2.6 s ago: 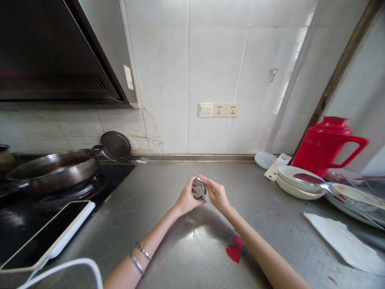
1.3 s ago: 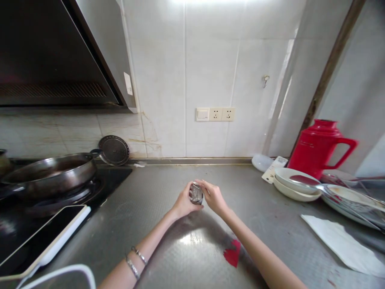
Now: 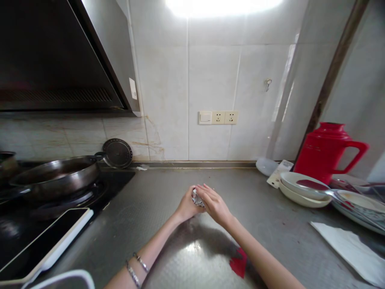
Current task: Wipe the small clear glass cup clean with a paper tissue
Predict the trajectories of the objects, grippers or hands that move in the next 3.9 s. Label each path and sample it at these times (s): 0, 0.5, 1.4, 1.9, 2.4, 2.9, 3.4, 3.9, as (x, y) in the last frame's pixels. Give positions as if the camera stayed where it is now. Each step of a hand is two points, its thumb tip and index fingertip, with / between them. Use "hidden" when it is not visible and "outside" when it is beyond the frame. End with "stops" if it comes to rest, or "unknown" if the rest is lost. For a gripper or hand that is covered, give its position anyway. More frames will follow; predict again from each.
small folded white paper tissue: (195, 192) (194, 193) (193, 191) (199, 186) (191, 198) (196, 189) (202, 186) (191, 196)
left hand: (206, 209)/(201, 189) (207, 209)/(200, 190) (204, 199)/(196, 190) (209, 205)/(202, 193) (204, 200)/(197, 192) stops
right hand: (202, 198)/(193, 191) (202, 196)/(194, 192) (202, 194)/(195, 190) (206, 189)/(200, 186) (199, 202)/(189, 196) (203, 195)/(196, 189) (206, 191)/(199, 186) (199, 201)/(189, 197)

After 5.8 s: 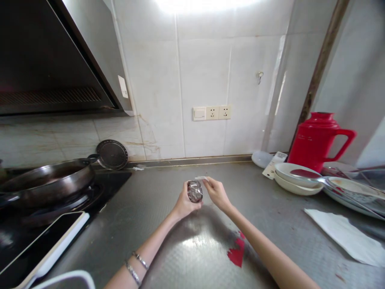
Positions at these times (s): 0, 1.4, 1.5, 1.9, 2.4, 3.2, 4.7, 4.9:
small clear glass cup: hidden (195, 195) (196, 195) (197, 193) (190, 187) (191, 189) (188, 186) (188, 185)
small folded white paper tissue: (200, 178) (192, 189) (195, 189) (199, 183) (187, 193) (191, 189) (186, 195) (199, 182)
right hand: (204, 181)/(198, 181) (201, 193)/(189, 190) (201, 189)/(192, 188) (205, 185)/(195, 182) (199, 198)/(186, 195) (201, 190)/(192, 187) (195, 200)/(182, 198) (204, 186)/(196, 181)

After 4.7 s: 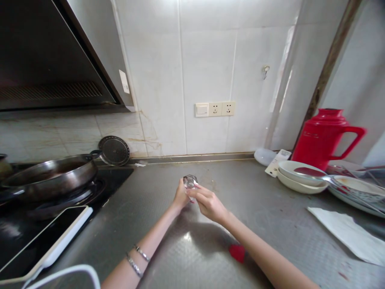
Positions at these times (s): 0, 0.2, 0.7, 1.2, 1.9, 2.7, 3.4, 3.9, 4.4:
small clear glass cup: (190, 182) (190, 182) (193, 184) (194, 186) (192, 184) (195, 185) (198, 186) stops
small folded white paper tissue: (188, 191) (202, 179) (197, 183) (202, 179) (198, 188) hidden hidden (204, 176) (200, 180)
left hand: (197, 189)/(190, 182) (200, 192)/(192, 182) (202, 195)/(200, 185) (203, 196)/(199, 187) (203, 192)/(198, 187) (204, 192)/(195, 181) (207, 199)/(193, 174) (207, 200)/(196, 180) unknown
right hand: (197, 197)/(185, 194) (206, 183)/(198, 178) (203, 186)/(194, 183) (207, 182)/(199, 178) (204, 187)/(196, 185) (200, 188)/(197, 176) (201, 180)/(196, 179) (203, 177)/(201, 184) (202, 184)/(196, 180)

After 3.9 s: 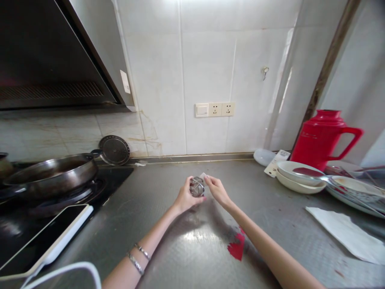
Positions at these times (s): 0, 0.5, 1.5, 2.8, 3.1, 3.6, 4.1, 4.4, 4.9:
small folded white paper tissue: (203, 176) (199, 179) (196, 184) (195, 183) (195, 183) (199, 177) (201, 174) (197, 174) (198, 175)
right hand: (203, 177)/(200, 183) (201, 183)/(195, 179) (200, 189)/(192, 185) (201, 187)/(192, 181) (202, 186)/(193, 180) (203, 184)/(195, 178) (204, 179)/(198, 175) (202, 179)/(195, 175) (197, 188)/(197, 174)

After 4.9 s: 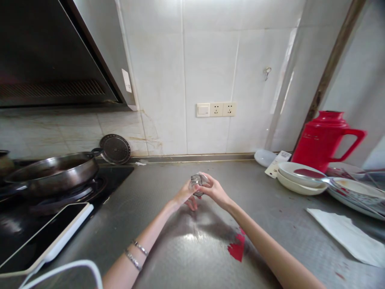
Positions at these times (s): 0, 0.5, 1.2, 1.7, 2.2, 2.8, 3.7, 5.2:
left hand: (200, 186)/(200, 181) (205, 196)/(197, 178) (201, 195)/(193, 178) (202, 198)/(194, 179) (204, 200)/(198, 180) (206, 196)/(198, 181) (202, 189)/(194, 180) (205, 191)/(198, 180)
right hand: (197, 188)/(197, 174) (199, 180)/(195, 175) (202, 187)/(195, 180) (202, 186)/(195, 180) (200, 189)/(193, 182) (203, 185)/(196, 178) (200, 192)/(192, 185) (199, 186)/(196, 173)

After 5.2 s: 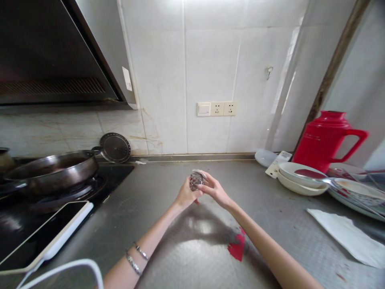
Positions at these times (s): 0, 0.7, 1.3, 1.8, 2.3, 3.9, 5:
small folded white paper tissue: (197, 171) (200, 173) (198, 175) (194, 178) (199, 176) (192, 183) (201, 171)
left hand: (205, 190)/(199, 179) (206, 199)/(196, 176) stops
right hand: (199, 186)/(196, 172) (201, 178)/(195, 180) (204, 179)/(198, 175) (201, 186)/(194, 181) (206, 184)/(199, 179) (201, 190)/(192, 185) (203, 177)/(200, 173)

